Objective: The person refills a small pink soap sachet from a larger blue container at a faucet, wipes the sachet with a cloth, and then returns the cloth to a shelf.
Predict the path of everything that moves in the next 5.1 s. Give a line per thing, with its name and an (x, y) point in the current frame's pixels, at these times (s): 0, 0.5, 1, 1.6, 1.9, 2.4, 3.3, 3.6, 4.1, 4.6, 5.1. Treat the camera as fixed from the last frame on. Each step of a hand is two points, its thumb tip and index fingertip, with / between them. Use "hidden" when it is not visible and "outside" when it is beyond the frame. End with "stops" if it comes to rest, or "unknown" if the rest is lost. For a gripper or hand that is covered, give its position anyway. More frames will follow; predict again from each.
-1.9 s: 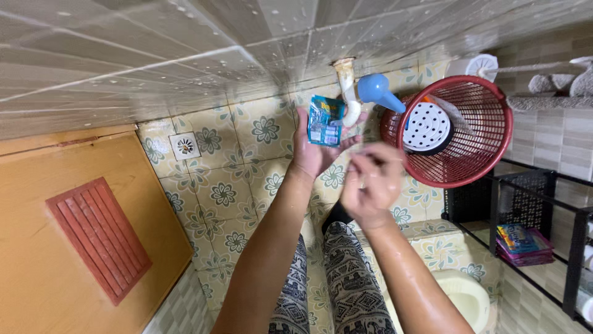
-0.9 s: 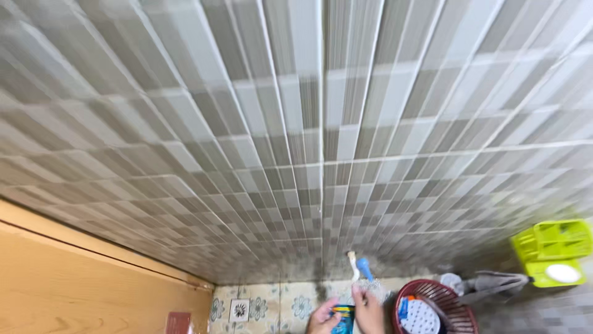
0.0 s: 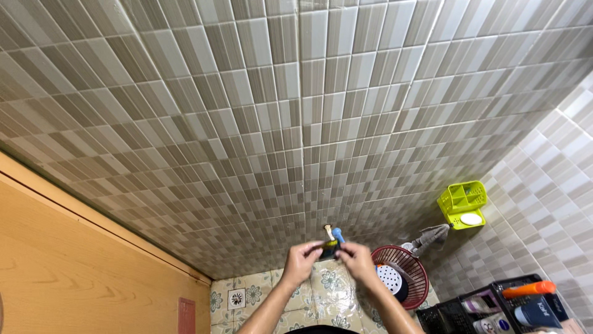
teal soap sachet: (329, 249) (330, 229) (333, 216) (317, 230) (319, 261) (339, 259) (387, 252) (414, 239) (408, 234) (419, 254) (487, 317)
gray cloth: (430, 238) (430, 238) (430, 238) (430, 238) (430, 238) (430, 238) (430, 238) (426, 241) (424, 243) (385, 288) (450, 331)
left hand: (321, 249)/(325, 241) (319, 235)/(324, 224) (313, 225)/(320, 214) (304, 236)/(309, 227) (293, 275)/(299, 271) (298, 253)/(313, 253) (367, 225)/(395, 239) (395, 215)/(422, 230) (397, 213)/(417, 228) (412, 238)/(428, 259) (457, 283)/(493, 317)
right hand: (337, 253)/(333, 249) (342, 235)/(337, 230) (339, 224)/(336, 220) (325, 238)/(322, 234) (325, 269)/(330, 270) (338, 265)/(340, 262) (406, 252)/(406, 252) (435, 240)/(450, 240) (437, 242)/(437, 249) (403, 263)/(406, 256) (421, 318)/(446, 306)

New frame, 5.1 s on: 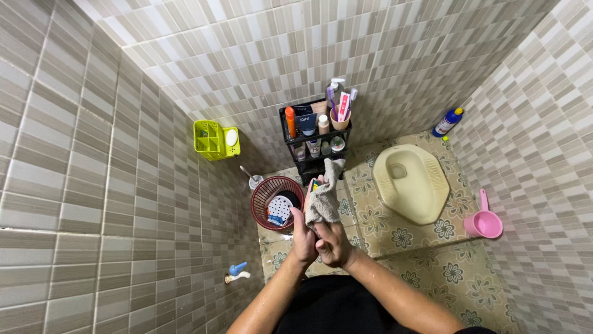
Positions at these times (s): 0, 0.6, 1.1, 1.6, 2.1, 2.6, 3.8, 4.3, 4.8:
teal soap sachet: (316, 186) (332, 199) (325, 208) (318, 219) (327, 236) (318, 228) (314, 225) (324, 224) (325, 229)
gray cloth: (323, 199) (354, 215) (344, 205) (332, 216) (333, 229) (340, 227) (349, 232) (330, 214) (369, 225)
left hand: (290, 205)/(315, 179) (284, 197)/(334, 177) (323, 209)/(333, 192) (312, 218)/(322, 201) (327, 222)/(326, 214) (310, 213)/(310, 212) (305, 211)/(307, 211) (306, 211)/(320, 211) (304, 215)/(326, 211)
right hand: (319, 242)/(308, 211) (364, 213)/(358, 209) (342, 209)/(338, 202) (338, 214)/(330, 206) (332, 222)/(328, 216) (340, 230)/(335, 215) (350, 218)/(348, 212) (334, 213)/(327, 208) (335, 230)/(328, 230)

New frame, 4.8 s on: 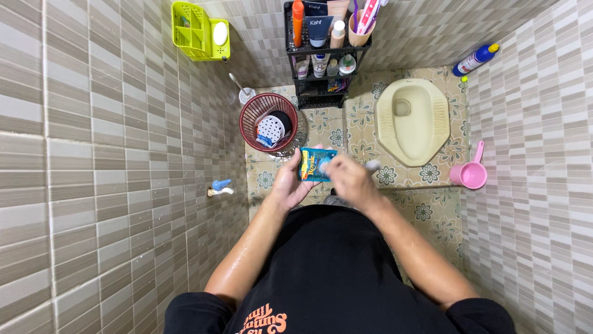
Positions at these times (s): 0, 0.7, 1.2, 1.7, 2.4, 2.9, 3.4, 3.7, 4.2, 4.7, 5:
teal soap sachet: (318, 165) (319, 167) (322, 168) (325, 175) (324, 163) (317, 160) (340, 147) (321, 154) (326, 158) (324, 153) (323, 152)
gray cloth: (367, 169) (361, 167) (366, 172) (360, 169) (352, 164) (340, 178) (333, 186) (352, 167) (333, 175) (339, 167) (331, 177)
left hand: (296, 147)/(322, 146) (298, 146)/(323, 150) (296, 145)/(331, 150) (296, 150)/(333, 156) (286, 145)/(326, 149) (273, 142)/(318, 140) (313, 151)/(313, 136) (292, 145)/(329, 144) (299, 151)/(326, 140) (291, 147)/(328, 138) (290, 143)/(329, 137)
right hand: (329, 169)/(321, 168) (333, 183)/(323, 183) (328, 171)/(322, 169) (335, 164)/(328, 159) (317, 187)/(309, 181) (344, 154)/(340, 150) (340, 161)/(341, 156) (324, 175)/(318, 162) (337, 159)/(334, 154) (341, 150)/(337, 148) (331, 150)/(329, 152)

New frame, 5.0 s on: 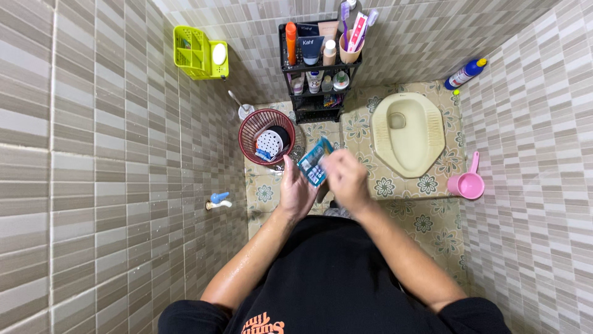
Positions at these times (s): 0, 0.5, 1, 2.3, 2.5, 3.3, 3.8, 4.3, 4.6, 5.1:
teal soap sachet: (316, 162) (320, 153) (317, 156) (322, 156) (316, 152) (316, 137) (316, 126) (320, 146) stops
gray cloth: (324, 186) (348, 165) (292, 189) (342, 157) (343, 149) (325, 169) (318, 140) (318, 144) (317, 147) (320, 140)
left hand: (284, 154)/(322, 147) (294, 156)/(325, 152) (311, 171)/(313, 145) (293, 153)/(321, 143) (284, 149)/(315, 138) (314, 185)/(317, 139) (295, 157)/(315, 110) (301, 164)/(314, 125) (301, 162)/(309, 120) (308, 164)/(314, 120)
right hand: (323, 159)/(321, 162) (315, 170)/(313, 170) (321, 167)/(318, 163) (347, 136)/(344, 129) (350, 148)/(348, 143) (363, 174)/(329, 152) (340, 156)/(316, 126) (341, 141)/(319, 120) (341, 152)/(317, 126) (348, 145)/(323, 121)

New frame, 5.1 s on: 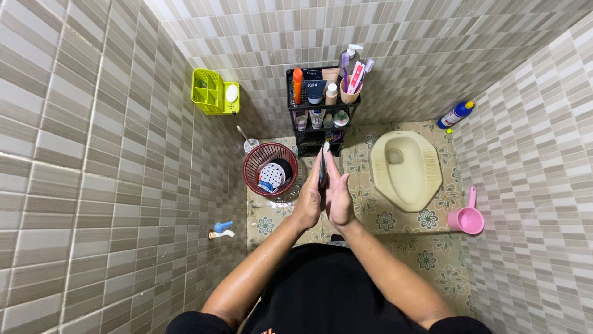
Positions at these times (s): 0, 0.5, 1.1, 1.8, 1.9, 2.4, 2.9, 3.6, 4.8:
teal soap sachet: (322, 170) (333, 172) (299, 169) (321, 166) (315, 184) (319, 193) (320, 187) (331, 162) hidden
gray cloth: (324, 169) (328, 191) (342, 204) (320, 176) (328, 170) (335, 210) (332, 215) (348, 172) (341, 173)
left hand: (313, 189)/(318, 151) (324, 200)/(323, 158) (288, 166)/(300, 151) (303, 180)/(322, 168) (311, 185)/(322, 172) (300, 187)/(314, 178) (305, 196)/(306, 183) (329, 165)/(325, 171) (324, 139)/(327, 133)
right hand: (350, 173)/(326, 152) (334, 182)/(328, 172) (351, 178)/(352, 173) (312, 218)/(311, 176) (317, 210)/(321, 167) (337, 175)/(335, 172) (331, 192)/(331, 197) (339, 175)/(336, 168) (337, 170)/(339, 167)

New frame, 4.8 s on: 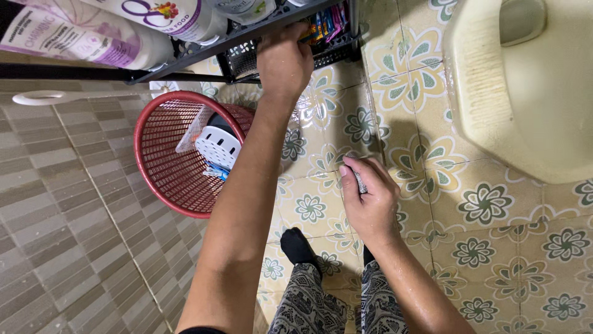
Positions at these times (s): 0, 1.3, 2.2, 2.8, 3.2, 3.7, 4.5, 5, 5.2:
gray cloth: (358, 180) (350, 195) hidden hidden hidden hidden outside outside outside
right hand: (345, 169)/(348, 159) (334, 187)/(338, 175) unknown

